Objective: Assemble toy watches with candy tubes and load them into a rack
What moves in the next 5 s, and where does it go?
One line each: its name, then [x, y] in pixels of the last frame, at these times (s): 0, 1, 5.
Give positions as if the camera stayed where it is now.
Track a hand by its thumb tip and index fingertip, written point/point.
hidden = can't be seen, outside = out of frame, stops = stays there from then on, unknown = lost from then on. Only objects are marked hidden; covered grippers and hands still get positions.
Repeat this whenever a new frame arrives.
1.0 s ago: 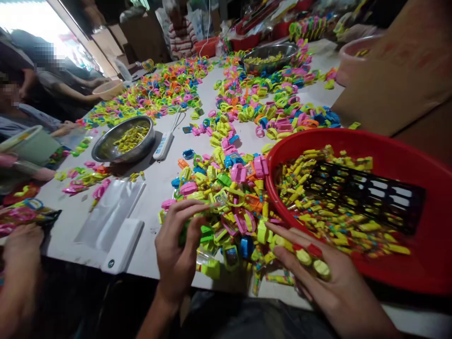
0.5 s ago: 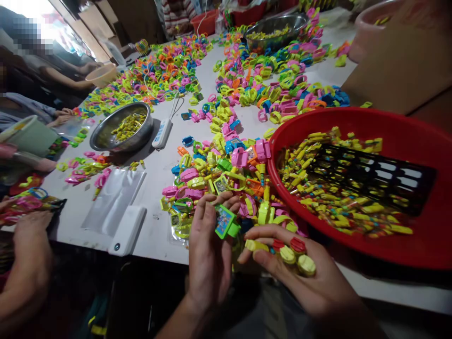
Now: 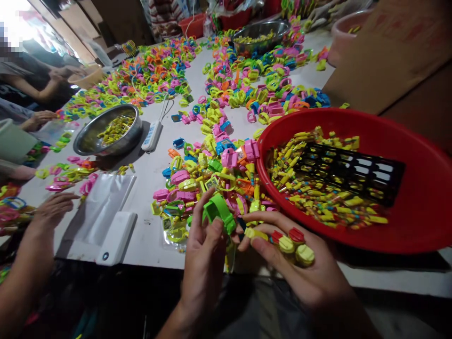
green toy watch: [218, 213] [216, 238] hidden
bunch of yellow candy tubes: [288, 245] [282, 254] [289, 208]
left hand: [221, 215]/[213, 193] [222, 240]/[200, 234] [195, 190]/[188, 160]
right hand: [249, 232]/[242, 223] [250, 234]/[240, 234] [266, 206]/[250, 202]

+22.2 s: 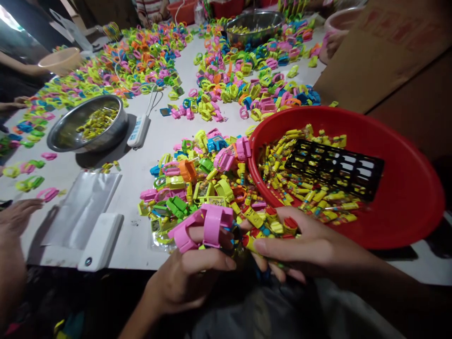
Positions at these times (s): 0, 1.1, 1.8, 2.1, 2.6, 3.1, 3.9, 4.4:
pink toy watch: [216, 224] [185, 150] [198, 172] [199, 183] [199, 184] [200, 189] [202, 190] [205, 193]
bunch of yellow candy tubes: [268, 229] [261, 173] [249, 201] [246, 212] [247, 214] [245, 220] [250, 226] [249, 222]
left hand: [227, 261]/[230, 264] [187, 166]/[185, 152] [188, 183]/[181, 162] [175, 186]/[175, 166] [177, 194]/[179, 174] [175, 199]/[174, 187] [178, 202]/[180, 184] [176, 203]/[183, 184]
right hand: [243, 256]/[252, 248] [244, 175]/[248, 166] [227, 209]/[225, 191] [230, 227]/[223, 201] [230, 228]/[225, 204] [227, 237]/[218, 216] [231, 244]/[226, 221] [233, 239]/[222, 208]

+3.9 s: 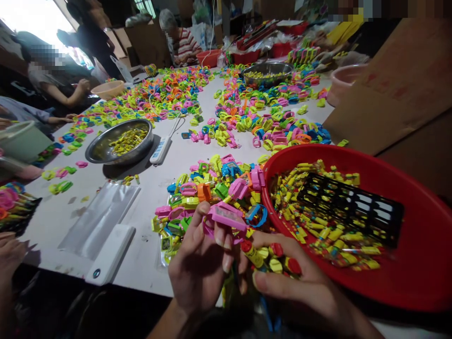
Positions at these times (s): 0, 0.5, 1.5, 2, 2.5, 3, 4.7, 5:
pink toy watch: [227, 218] [227, 220] [220, 217] [222, 219] [226, 219] [224, 221] [235, 207] [233, 207]
bunch of yellow candy tubes: [268, 258] [266, 254] [266, 242] [271, 246] [267, 245] [264, 245] hidden [284, 248]
left hand: [207, 227]/[207, 210] [204, 227]/[207, 209] [228, 230]/[207, 202] [228, 228]/[210, 199] [242, 235]/[216, 199] [238, 236]/[212, 201] [278, 303]/[289, 232] [275, 288]/[277, 233]
right hand: [253, 273]/[243, 249] [253, 269]/[238, 235] [252, 261]/[232, 220] [258, 269]/[232, 219] [253, 266]/[232, 219] [249, 263]/[233, 217] unknown

